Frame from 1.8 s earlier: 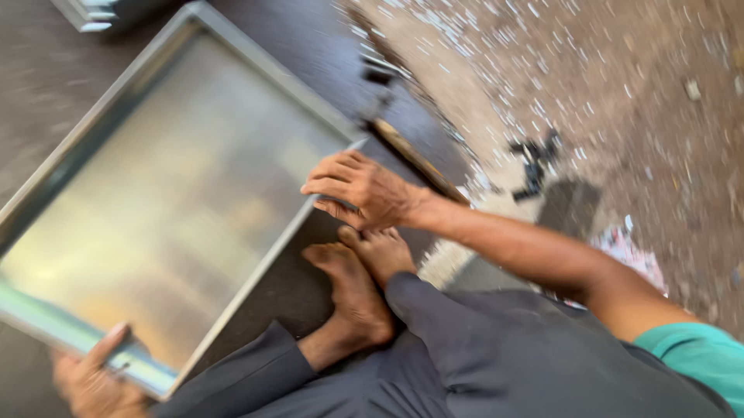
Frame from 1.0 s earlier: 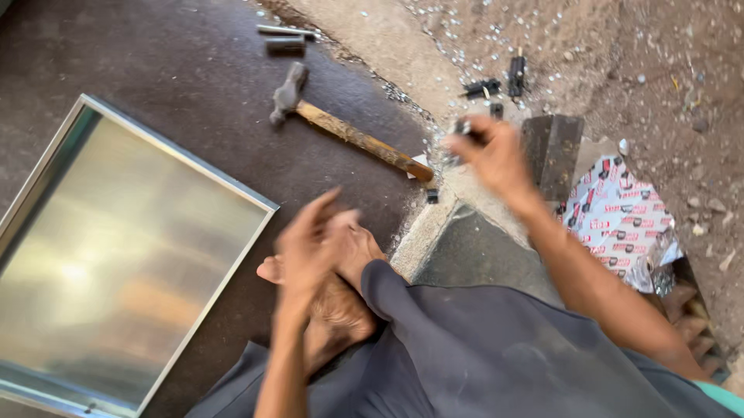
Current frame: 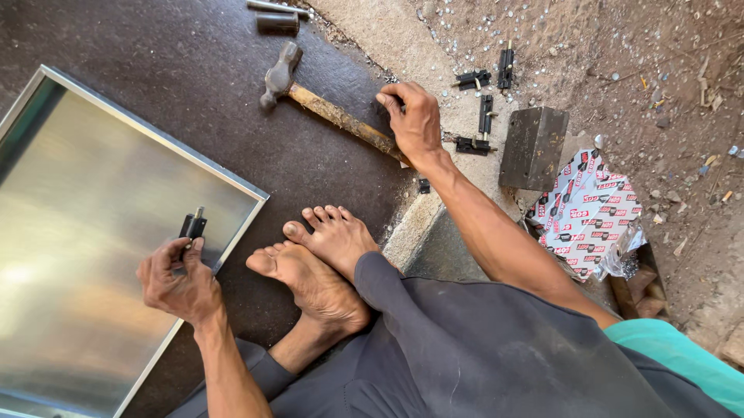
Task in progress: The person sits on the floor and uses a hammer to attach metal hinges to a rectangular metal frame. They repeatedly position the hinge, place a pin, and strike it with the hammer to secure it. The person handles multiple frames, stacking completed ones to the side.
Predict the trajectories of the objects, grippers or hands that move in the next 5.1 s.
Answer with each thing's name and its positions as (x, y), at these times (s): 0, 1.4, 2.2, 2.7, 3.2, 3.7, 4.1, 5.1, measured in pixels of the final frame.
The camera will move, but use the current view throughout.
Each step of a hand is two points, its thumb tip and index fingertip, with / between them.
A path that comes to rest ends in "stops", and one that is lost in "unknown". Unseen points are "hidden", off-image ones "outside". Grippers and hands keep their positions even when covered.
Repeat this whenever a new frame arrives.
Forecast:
wooden-handled ball-peen hammer: (336, 116) (336, 116) (336, 116) (336, 116) (336, 116) (339, 113) (331, 119) (275, 163)
black hinge with pin: (192, 229) (192, 233) (204, 204) (198, 201) (200, 191) (192, 188) (192, 192) (191, 183)
left hand: (197, 240)/(184, 241) (197, 244)/(183, 242) (206, 211)/(200, 206) (207, 208)/(188, 201) (207, 199)/(188, 194) (201, 197)/(182, 195) (197, 199)/(184, 198) (198, 191)/(187, 197)
right hand: (378, 98)/(381, 93) (275, 198)/(272, 189) (266, 226)/(260, 218) (210, 170)/(191, 155) (217, 190)/(222, 178) (362, 129)/(379, 115) (355, 170)/(366, 164) (299, 200)/(329, 198)

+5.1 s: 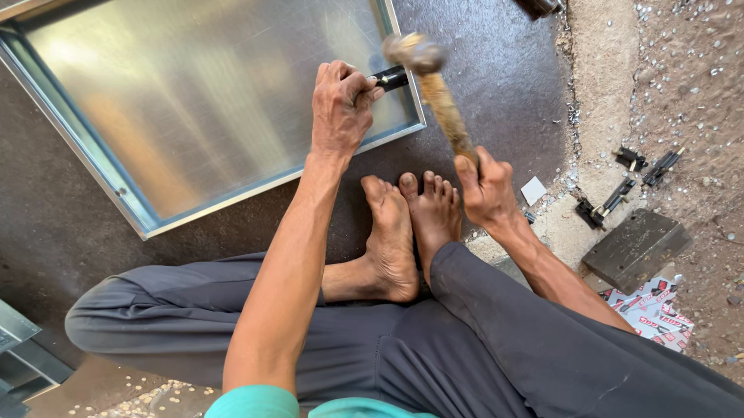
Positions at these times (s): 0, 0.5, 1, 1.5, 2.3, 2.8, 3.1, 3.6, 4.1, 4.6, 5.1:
wooden-handled ball-peen hammer: (448, 116) (505, 171) (510, 168) (499, 161) (520, 138) (559, 176) (535, 173) (509, 147) (511, 106) (497, 180) (540, 208)
black hinge with pin: (388, 80) (403, 87) stops
thin steel punch rod: (522, 6) (522, 6) outside (400, 60) (402, 52) (564, 177) stops
short thick dark steel cylinder: (532, 7) (532, 7) (532, 7) (532, 7) (532, 7) outside (512, 16) (398, 72) (410, 62) (393, 74) (480, 140)
left hand: (380, 90)/(371, 88) (480, 23)/outside outside (398, 76)/(405, 56) (421, 79)/(428, 62) outside (499, 32)/(505, 14) (392, 78)/(399, 57) (389, 81)/(401, 56) (392, 82)/(396, 63) (402, 106)/(397, 87)
right hand: (458, 158)/(468, 175) (513, 207)/(508, 219) (523, 211)/(522, 227) (520, 200)/(514, 221) (534, 181)/(535, 200) (559, 214)/(546, 231) (541, 212)/(532, 233) (531, 191)/(517, 207) (524, 167)/(524, 184) (508, 216)/(522, 234) (578, 126)/(584, 120)

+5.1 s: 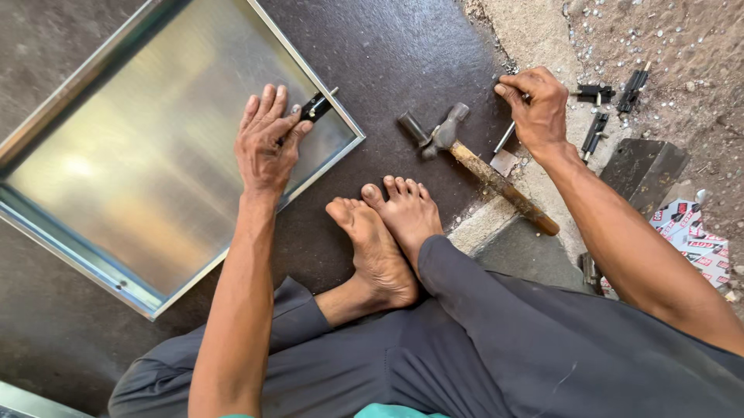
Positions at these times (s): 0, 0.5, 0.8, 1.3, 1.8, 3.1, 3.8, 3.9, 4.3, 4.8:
rectangular sheet-metal frame: (169, 149) (169, 149) (51, 209) (184, 164) (184, 179) (159, 175) (140, 197) stops
wooden-handled ball-peen hammer: (489, 176) (489, 176) (489, 176) (487, 177) (383, 131) (363, 132) (380, 131) (355, 145) (356, 145) (384, 119)
left hand: (308, 124)/(297, 108) (306, 188)/(293, 182) (256, 153)/(226, 149) (302, 175)/(288, 176) (301, 173)/(287, 171) (301, 173)/(289, 170) (254, 78)/(235, 79) (261, 80)/(240, 79) (273, 85)/(247, 79) (267, 82)/(245, 69)
right hand: (495, 88)/(500, 80) (403, 178)/(395, 169) (307, 134)/(297, 93) (496, 216)/(515, 204) (396, 191)/(407, 201) (377, 193)/(398, 202) (390, 194)/(403, 196) (384, 186)/(402, 193) (386, 188)/(403, 197) (406, 172)/(412, 186)

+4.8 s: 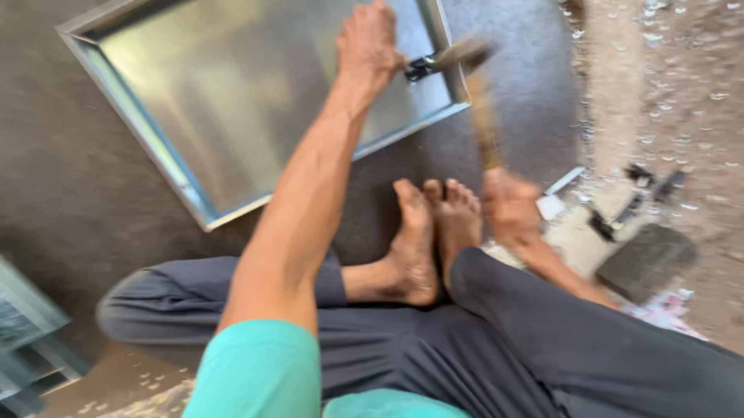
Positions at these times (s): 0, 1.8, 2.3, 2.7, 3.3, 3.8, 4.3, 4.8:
wooden-handled ball-peen hammer: (485, 122) (520, 146) stops
black hinge with pin: (629, 209) hidden (621, 222) (394, 142) (338, 137) (342, 157) (317, 153) (311, 148)
left hand: (396, 53)/(386, 34) (368, 198)/(349, 189) (374, 201)/(360, 193) (396, 126)/(393, 112) (317, 146)/(319, 135) (317, 171)/(319, 162) (300, 169)/(296, 162) (289, 166)/(285, 159)
right hand: (493, 172)/(489, 187) (578, 221)/(588, 216) (602, 228)/(610, 220) (543, 174)/(542, 170) (547, 155)/(548, 157) (546, 176)/(543, 170) (479, 206)/(478, 197) (543, 338)/(541, 334)

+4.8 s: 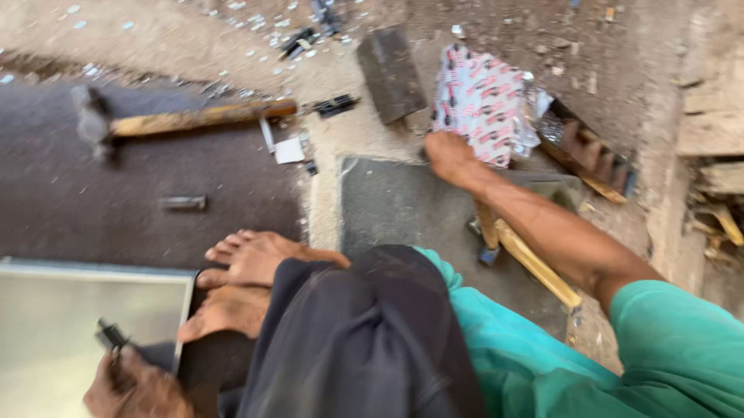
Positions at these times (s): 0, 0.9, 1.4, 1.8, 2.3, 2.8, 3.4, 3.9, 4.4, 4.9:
wooden-handled ball-peen hammer: (184, 120) (184, 120) (184, 120) (184, 120) (184, 120) (184, 120) (122, 150) (66, 213) (123, 56) (194, 98)
black hinge with pin: (113, 337) (106, 366) outside outside outside outside outside outside outside outside
left hand: (129, 361)/(119, 362) (123, 373)/(113, 373) (9, 342)/outside outside outside outside outside outside (139, 206)/(135, 198) outside
right hand: (432, 155)/(429, 154) (229, 102)/(220, 93) (202, 84)/(201, 81) (42, 212)/(43, 208) outside (18, 273)/(4, 257) (166, 185)/(188, 173) (86, 240)/(134, 212) (141, 97)/(194, 111) (233, 140)/(267, 144)

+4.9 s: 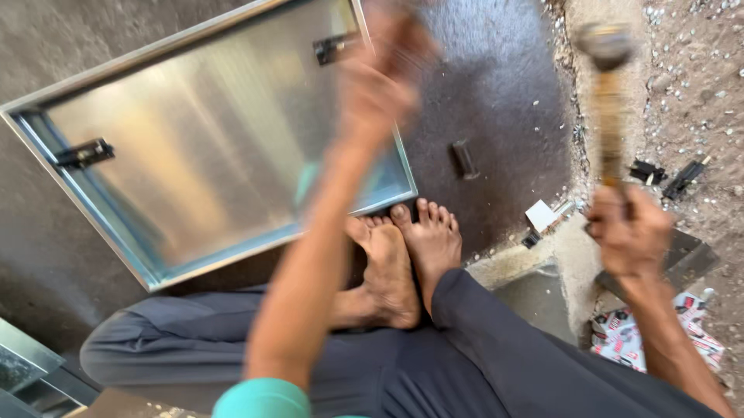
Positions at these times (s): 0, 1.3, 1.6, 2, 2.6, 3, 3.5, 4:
wooden-handled ball-peen hammer: (609, 134) (540, 78) (530, 131) (483, 107) outside (493, 193) (530, 260) (530, 260)
black hinge with pin: (85, 154) (85, 154) (85, 154) (85, 154) (85, 154) (85, 154) (85, 154) (40, 165)
black hinge with pin: (336, 49) (336, 49) (336, 49) (336, 49) (336, 49) (336, 49) (336, 49) (337, 23)
thin steel punch rod: hidden (368, 20) (443, 81) stops
short thick dark steel cylinder: (464, 159) (464, 159) (459, 120) (341, 6) (338, 0) (378, 67) (573, 161) (573, 161)
left hand: (416, 65)/(419, 36) (402, 87)/(434, 62) (426, 123)/(449, 110) (339, 13)/outside (343, 10)/outside (360, 61)/(364, 31) (328, 88)/(326, 75) (278, 231)/(266, 236)
right hand: (601, 190)/(592, 209) (548, 127)/(542, 165) (542, 167)/(542, 201) (519, 152)/(512, 180) (583, 100)/(540, 117) (504, 217)/(521, 224) (560, 140)/(563, 132) (406, 125)/(397, 108)

